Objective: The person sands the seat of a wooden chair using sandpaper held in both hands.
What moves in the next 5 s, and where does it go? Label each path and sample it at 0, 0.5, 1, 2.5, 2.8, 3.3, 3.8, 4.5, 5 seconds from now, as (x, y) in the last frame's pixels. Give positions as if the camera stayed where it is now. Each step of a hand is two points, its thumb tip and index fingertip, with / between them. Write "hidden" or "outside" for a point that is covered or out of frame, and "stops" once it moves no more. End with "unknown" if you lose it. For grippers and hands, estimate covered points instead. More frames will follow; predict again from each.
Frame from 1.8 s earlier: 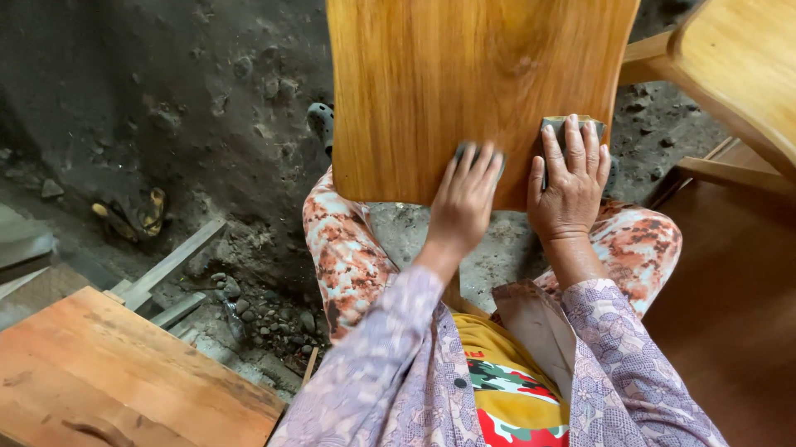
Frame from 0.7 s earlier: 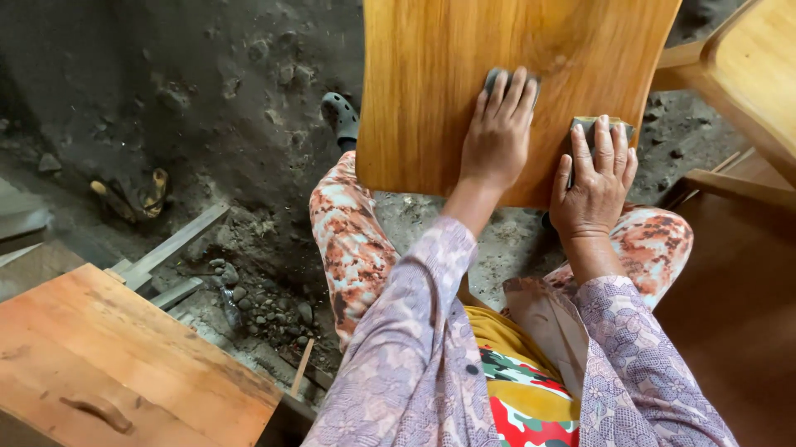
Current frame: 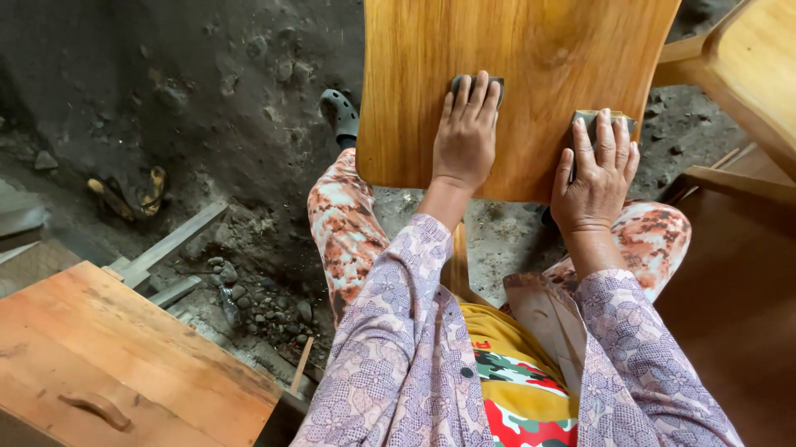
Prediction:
small dark gray sandpaper pad: (476, 92) (444, 157) (454, 81) (393, 64) (381, 134) (386, 62) (370, 156) (383, 83) outside
left hand: (495, 112)/(495, 83) (461, 177)/(463, 150) (475, 105)/(478, 75) (414, 83)/(410, 53) (396, 155)/(398, 126) (401, 81)/(399, 47) (388, 175)/(386, 148) (392, 107)/(398, 75) (409, 8)/outside

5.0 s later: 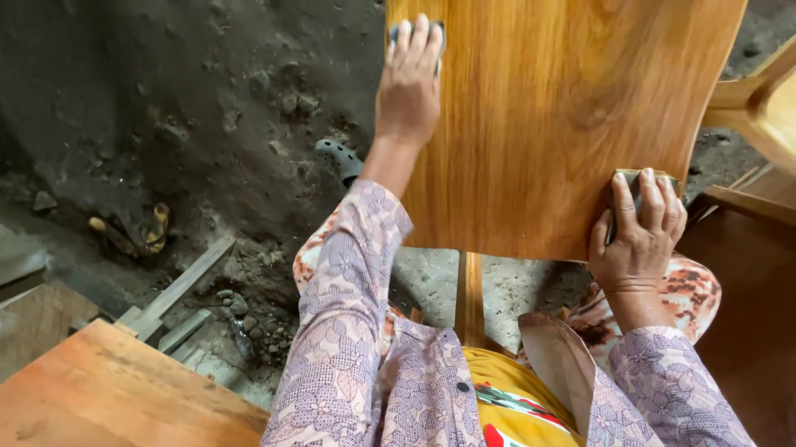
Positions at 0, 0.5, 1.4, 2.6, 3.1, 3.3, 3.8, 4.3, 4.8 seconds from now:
small dark gray sandpaper pad: (417, 38) (415, 35) (425, 39) (425, 212) (459, 117) (465, 94) (451, 223) (469, 79) (464, 148)
left hand: (430, 63)/(435, 27) (432, 55)/(434, 20) (440, 61)/(444, 27) (438, 236)/(443, 208) (470, 142)/(480, 112) (478, 121)/(485, 87) (463, 246)/(471, 221) (481, 108)/(490, 70) (472, 170)/(483, 141)

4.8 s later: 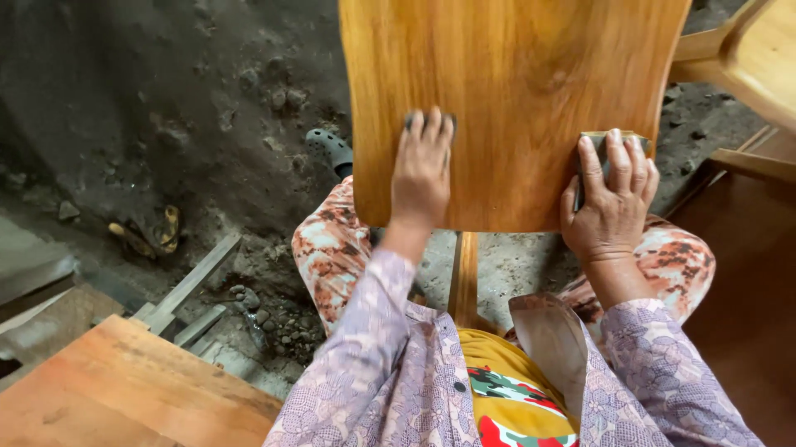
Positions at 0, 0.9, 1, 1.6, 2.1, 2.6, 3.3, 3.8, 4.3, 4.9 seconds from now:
small dark gray sandpaper pad: (429, 128) (440, 74) (440, 18) (435, 157) (421, 122) stops
larger folded gray sandpaper: (612, 154) (615, 154) (615, 154) (615, 154) (600, 179) (645, 11) (603, 161) outside (638, 88) outside
left hand: (440, 150)/(446, 119) (451, 97)/(457, 61) (453, 39)/outside (448, 183)/(454, 153) (443, 143)/(441, 113) (440, 146)/(439, 117) stops
right hand: (572, 182)/(583, 141) (576, 180)/(585, 140) (578, 179)/(586, 141) (573, 177)/(585, 140) (565, 197)/(578, 165) (613, 29)/outside (573, 178)/(589, 145) (638, 31)/outside (620, 108)/(633, 74) (654, 10)/outside

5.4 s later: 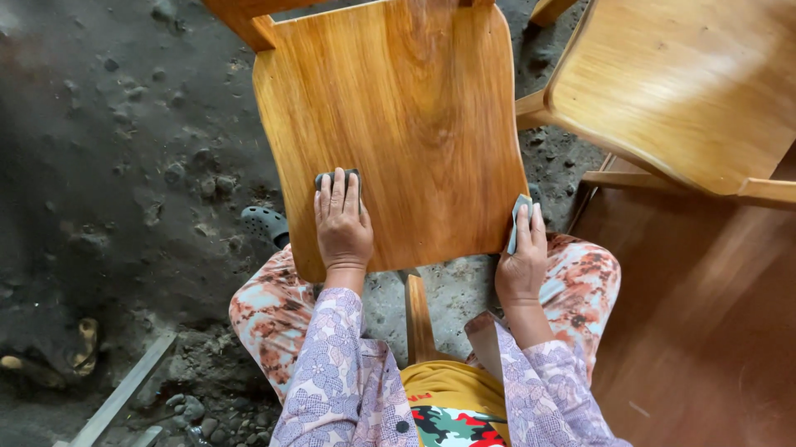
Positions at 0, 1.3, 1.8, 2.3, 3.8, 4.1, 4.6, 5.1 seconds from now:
larger folded gray sandpaper: (522, 217) (457, 189) (452, 163) (443, 79) (461, 229) (452, 176) (421, 73) (430, 200)
right hand: (516, 234)/(522, 207) (434, 209)/(440, 180) (447, 192)/(430, 154) (443, 109)/(424, 73) (459, 259)/(440, 222) (456, 194)/(433, 167) (412, 95)/(402, 65) (428, 222)/(409, 193)

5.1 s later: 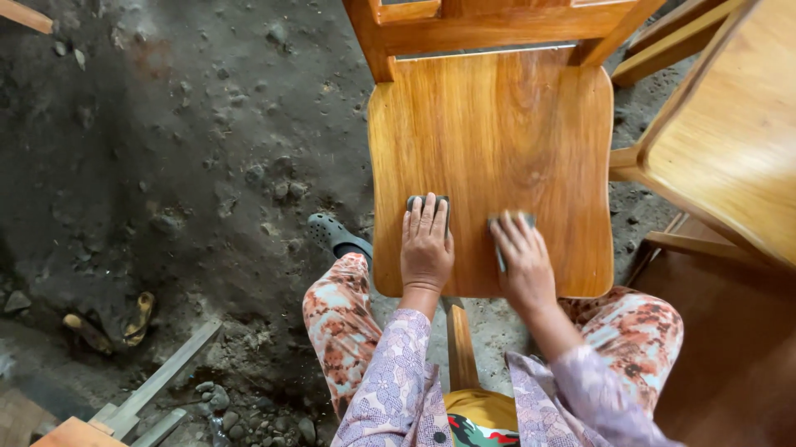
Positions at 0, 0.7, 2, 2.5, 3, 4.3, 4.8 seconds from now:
small dark gray sandpaper pad: (428, 209) (427, 208) (430, 209) (430, 208) (429, 209) (429, 246) (422, 222)
larger folded gray sandpaper: (510, 233) (506, 96) (505, 153) (496, 171) (484, 82) (522, 203) (610, 262)
left hand: (446, 231)/(444, 202) (448, 231)/(443, 202) (448, 230)/(445, 200) (448, 230)/(445, 200) (447, 231)/(445, 201) (446, 268)/(446, 239) (441, 238)/(439, 213)
right hand: (503, 254)/(491, 224) (497, 117)/(489, 86) (488, 174)/(484, 143) (476, 191)/(476, 159) (465, 106)/(465, 74) (502, 224)/(501, 193) (598, 277)/(607, 249)

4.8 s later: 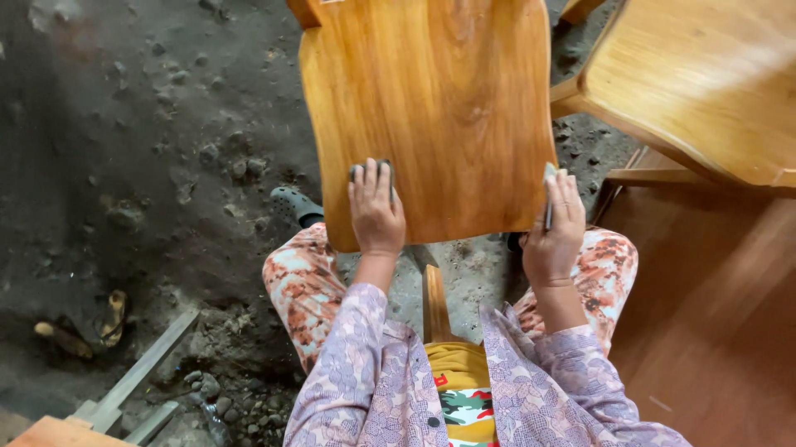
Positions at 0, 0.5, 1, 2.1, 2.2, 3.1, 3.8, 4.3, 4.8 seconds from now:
small dark gray sandpaper pad: (371, 175) (371, 160) (368, 159) (366, 163) (366, 162) (379, 198) (363, 214) (348, 195) (346, 161)
larger folded gray sandpaper: (552, 190) (540, 107) (544, 153) (535, 142) (535, 151) (539, 141) stops
left hand: (392, 191)/(386, 164) (391, 179)/(384, 149) (389, 178)/(383, 149) (389, 179)/(382, 151) (391, 177)/(382, 151) (404, 208)/(396, 186) (383, 226)/(376, 203) (360, 206)/(359, 183) (364, 169)/(356, 148)
right hand: (544, 207)/(548, 177) (537, 108)/(543, 83) (536, 160)/(547, 133) (532, 167)/(528, 130) (531, 174)/(530, 140) stops

